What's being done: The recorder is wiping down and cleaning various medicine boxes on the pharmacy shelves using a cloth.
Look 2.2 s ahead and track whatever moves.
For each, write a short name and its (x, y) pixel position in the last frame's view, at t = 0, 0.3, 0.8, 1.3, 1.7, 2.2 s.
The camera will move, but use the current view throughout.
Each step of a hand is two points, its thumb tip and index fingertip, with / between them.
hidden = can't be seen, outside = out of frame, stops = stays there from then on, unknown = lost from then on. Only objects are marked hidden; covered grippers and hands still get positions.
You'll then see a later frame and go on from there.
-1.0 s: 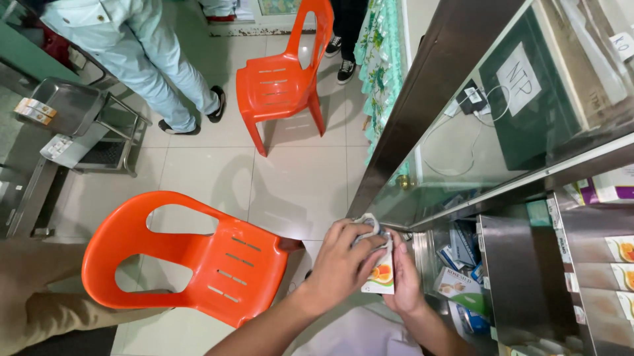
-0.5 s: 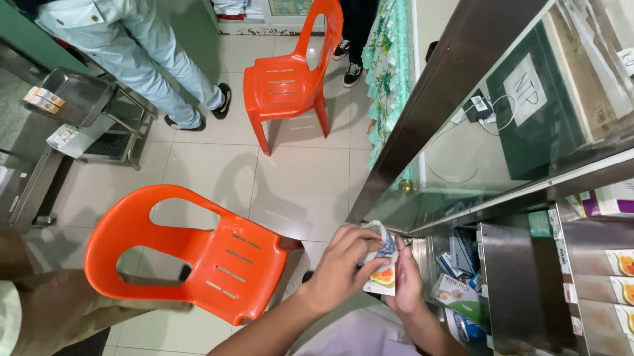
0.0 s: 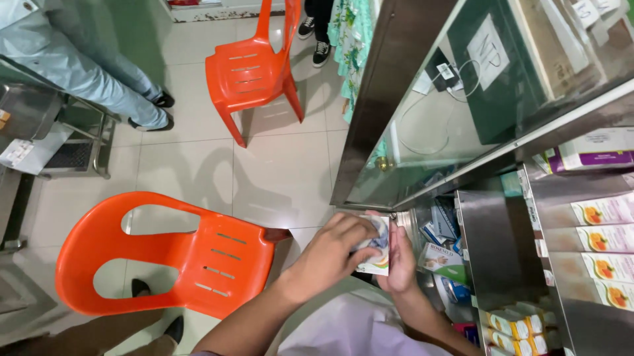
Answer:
white medicine box with papaya picture: (374, 246) (382, 245) (377, 252) (388, 256) (384, 256) (370, 247)
crumpled white and blue cloth: (372, 238) (385, 265) (382, 249) (395, 238) (382, 252) (363, 242)
left hand: (381, 255)/(378, 239) (387, 277)/(387, 260) (389, 267)/(387, 249) (400, 261)/(396, 246) (392, 269)/(389, 251) (374, 255)/(369, 240)
right hand: (402, 229)/(374, 219) (410, 231)/(377, 216) (402, 234)/(371, 221) (414, 238)/(385, 220) (412, 239)/(381, 221) (393, 232)/(369, 217)

